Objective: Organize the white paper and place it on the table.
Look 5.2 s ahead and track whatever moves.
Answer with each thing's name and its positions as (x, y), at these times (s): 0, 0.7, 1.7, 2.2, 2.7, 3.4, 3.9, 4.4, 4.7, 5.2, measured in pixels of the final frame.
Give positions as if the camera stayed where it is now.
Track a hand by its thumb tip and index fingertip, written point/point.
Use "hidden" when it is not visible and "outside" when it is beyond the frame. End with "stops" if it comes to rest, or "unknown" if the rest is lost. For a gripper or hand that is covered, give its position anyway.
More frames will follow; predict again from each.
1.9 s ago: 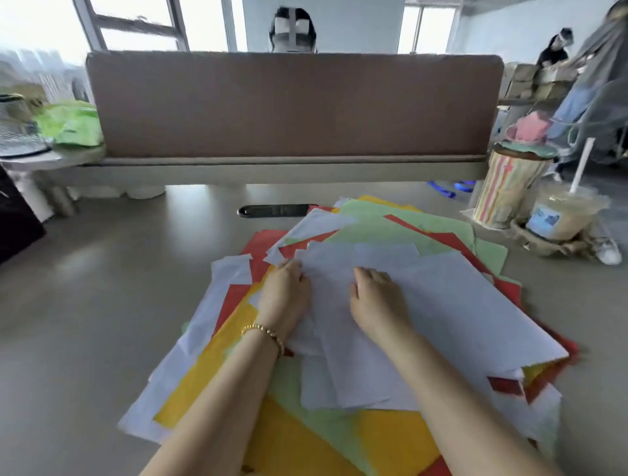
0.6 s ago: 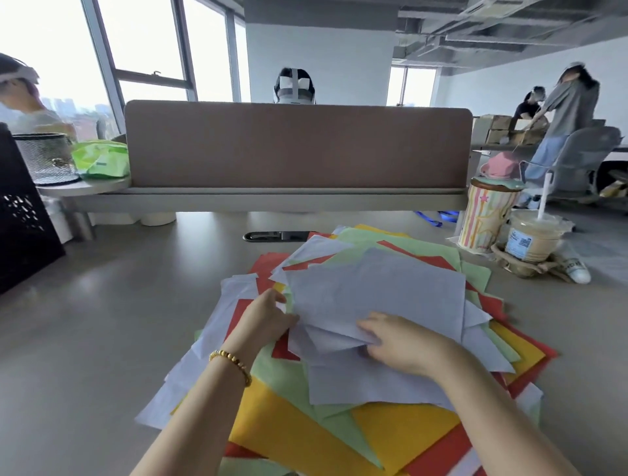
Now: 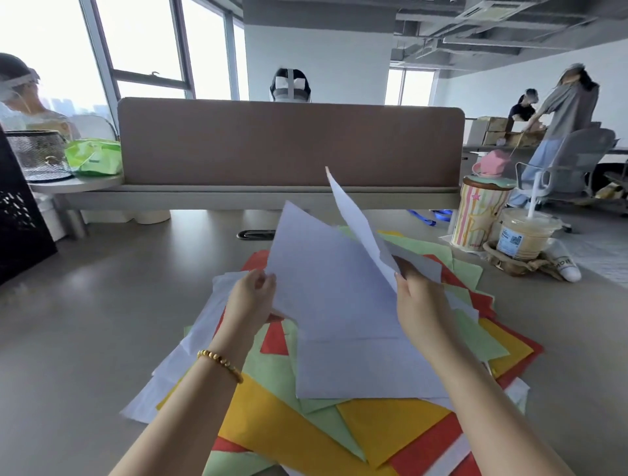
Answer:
stack of white paper: (343, 290) (351, 300) (338, 314) (323, 322) (329, 352) (330, 342) (374, 349) (365, 351) (349, 358) (332, 181)
left hand: (271, 274)/(276, 287) (308, 264)/(293, 261) (255, 281)/(265, 286) (278, 304)/(276, 286) (292, 312)/(295, 308) (285, 317)/(283, 311) (324, 301)/(326, 301) (305, 298)/(300, 284) (315, 307)/(306, 308) (226, 150)/(248, 169)
right hand: (401, 270)/(390, 255) (398, 282)/(380, 280) (397, 279)/(381, 279) (355, 287)/(365, 272) (377, 308)/(362, 296) (424, 298)/(422, 302) (417, 294)/(414, 300) (408, 288)/(409, 293) (384, 300)/(384, 310) (405, 181)/(398, 198)

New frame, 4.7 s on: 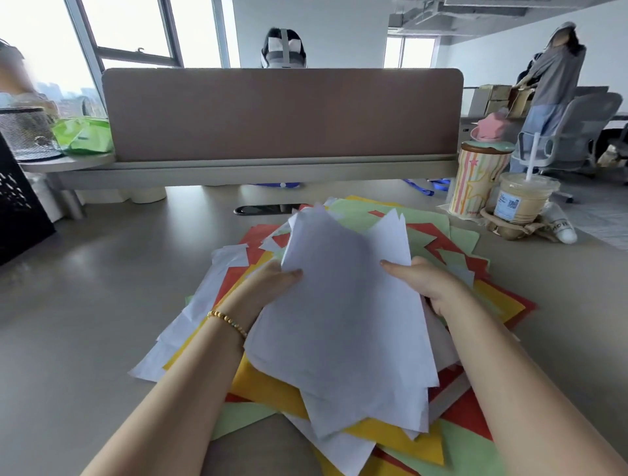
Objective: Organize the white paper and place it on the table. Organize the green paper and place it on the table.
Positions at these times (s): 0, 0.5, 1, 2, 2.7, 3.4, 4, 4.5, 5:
stack of white paper: (345, 319) (322, 144) (329, 165) (306, 204) (118, 276) (102, 256) (87, 250) stops
stack of green paper: (388, 274) (388, 274) (388, 274) (388, 274) (388, 274) (388, 274) (388, 274) (388, 274) (373, 288)
left hand: (310, 272)/(303, 275) (212, 110)/(237, 133) (274, 109)/(275, 115) (237, 187)/(252, 210) outside/(23, 305) (35, 270)/(38, 269) (86, 242)/(94, 251) (267, 257)/(269, 251) (294, 253)/(282, 269)
right hand: (379, 263)/(379, 273) (395, 137)/(389, 156) (401, 98)/(406, 100) (351, 187)/(353, 201) (131, 276)/(144, 262) (98, 263)/(132, 250) (153, 245)/(148, 253) (331, 258)/(328, 258) (360, 263)/(354, 257)

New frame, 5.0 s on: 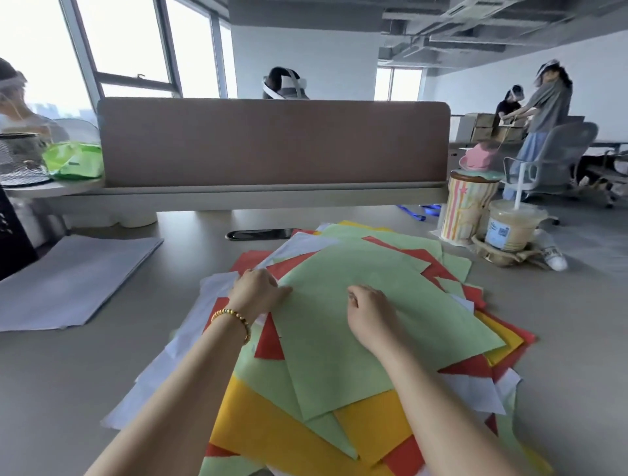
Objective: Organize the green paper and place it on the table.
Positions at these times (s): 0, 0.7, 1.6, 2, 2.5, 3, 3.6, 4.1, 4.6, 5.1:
stack of green paper: (368, 314) (368, 319) (315, 266) (321, 290) (324, 281) (328, 303) (325, 320) (323, 339) (311, 292) (329, 319)
left hand: (286, 284)/(274, 300) (291, 277)/(277, 258) (253, 291)/(256, 286) (267, 296)/(270, 284) (269, 285)/(270, 282) (271, 284)/(286, 304) (252, 300)/(261, 308) (271, 313)/(275, 315) (258, 293)/(263, 288) (273, 314)/(285, 300)
right hand: (355, 294)/(348, 288) (347, 299)/(337, 291) (369, 281)/(384, 268) (382, 274)/(393, 263) (370, 268)/(354, 281) (378, 295)/(376, 289) (397, 280)/(394, 286) (380, 286)/(381, 289) (369, 287)/(357, 293) (382, 270)/(366, 287)

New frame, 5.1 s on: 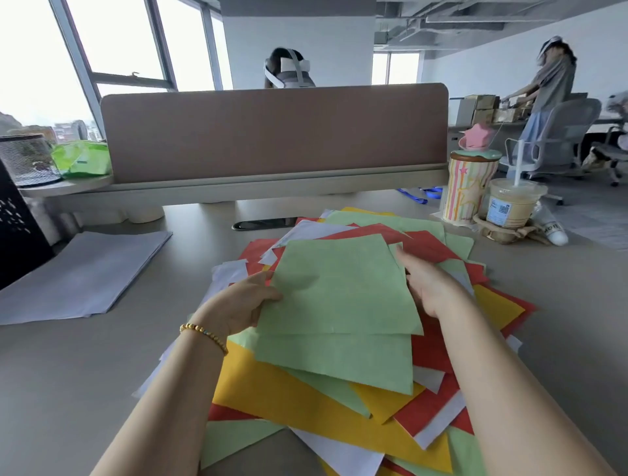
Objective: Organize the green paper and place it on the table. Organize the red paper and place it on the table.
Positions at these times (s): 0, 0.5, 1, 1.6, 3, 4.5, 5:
stack of green paper: (336, 304) (312, 182) (299, 168) (305, 222) (191, 256) (183, 267) (183, 267)
stack of red paper: (427, 345) (427, 345) (427, 345) (427, 345) (427, 345) (327, 263) (337, 255)
left hand: (284, 295)/(294, 281) (252, 221)/(254, 197) (252, 210)/(244, 195) (250, 212)/(260, 217) (144, 266)/(155, 265) (259, 273)/(263, 272) (274, 250)/(293, 272)
right hand: (386, 249)/(371, 266) (367, 178)/(362, 184) (346, 176)/(345, 191) (363, 191)/(352, 188) (232, 264)/(225, 267) (312, 281)/(323, 254) (370, 260)/(368, 268)

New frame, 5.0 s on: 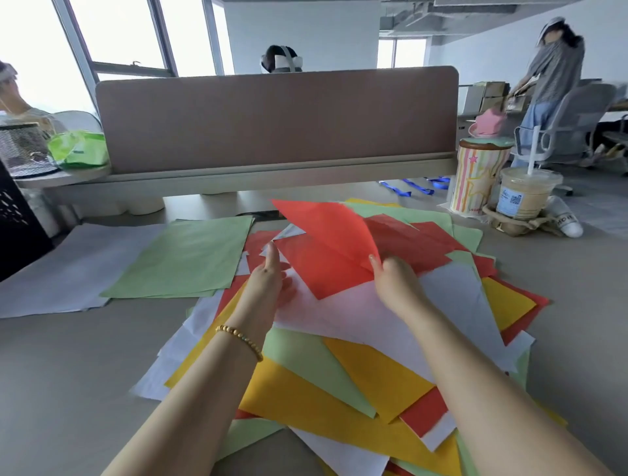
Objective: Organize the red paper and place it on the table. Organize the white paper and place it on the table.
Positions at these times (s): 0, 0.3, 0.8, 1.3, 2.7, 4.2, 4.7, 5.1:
stack of red paper: (339, 247) (345, 240) (341, 253) (340, 267) (302, 195) outside outside outside
left hand: (274, 242)/(294, 265) (291, 231)/(312, 261) (298, 268)/(302, 260) (317, 285)/(324, 280) (235, 141)/(243, 156) outside outside/(8, 332) (227, 279)/(234, 268)
right hand: (374, 253)/(372, 261) (374, 257)/(371, 264) (402, 266)/(404, 231) (376, 254)/(371, 254) (358, 156)/(385, 144) outside/(27, 359) (80, 336)/(95, 311) (281, 287)/(286, 268)

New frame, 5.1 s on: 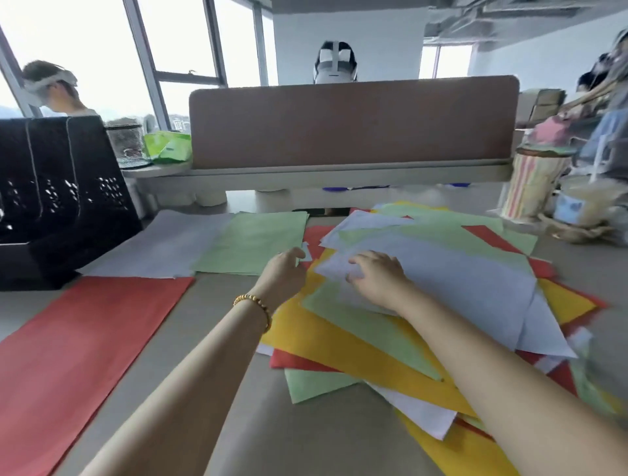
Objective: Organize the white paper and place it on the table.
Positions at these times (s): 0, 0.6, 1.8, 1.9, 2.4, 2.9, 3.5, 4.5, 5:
stack of white paper: (442, 285) (449, 284) (392, 290) (387, 288) (385, 317) (377, 331) (369, 185) (336, 188) (214, 220)
left hand: (298, 261)/(301, 254) (317, 262)/(326, 256) (318, 236)/(323, 259) (331, 230)/(336, 251) (327, 248)/(339, 250) (335, 255)/(328, 259) (316, 181)/(312, 145) (288, 178)/(295, 197) (160, 242)/(167, 247)
right hand: (345, 272)/(347, 257) (378, 297)/(382, 298) (423, 239)/(419, 246) (409, 242)/(406, 244) (429, 242)/(423, 253) (422, 275)/(416, 269) (458, 130)/(449, 146) (395, 165)/(393, 172) (269, 237)/(259, 233)

